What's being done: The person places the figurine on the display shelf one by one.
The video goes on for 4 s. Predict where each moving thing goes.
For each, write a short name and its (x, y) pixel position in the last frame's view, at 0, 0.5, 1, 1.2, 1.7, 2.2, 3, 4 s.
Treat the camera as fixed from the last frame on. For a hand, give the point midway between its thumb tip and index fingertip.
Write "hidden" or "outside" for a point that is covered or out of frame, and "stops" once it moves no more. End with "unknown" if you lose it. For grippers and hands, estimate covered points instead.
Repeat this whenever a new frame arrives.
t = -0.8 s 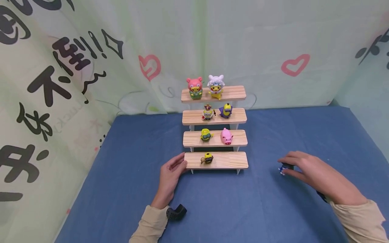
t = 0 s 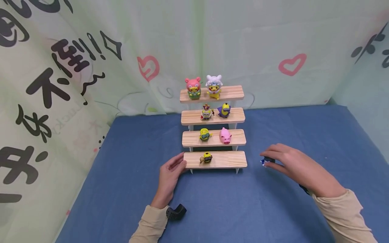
small dark blue figurine: (267, 161) (257, 158) (245, 155) (242, 155) (234, 156) (230, 157) (228, 157) hidden
right hand: (265, 161) (256, 159) (245, 155) (242, 155) (234, 156) (229, 156) (227, 157) unknown

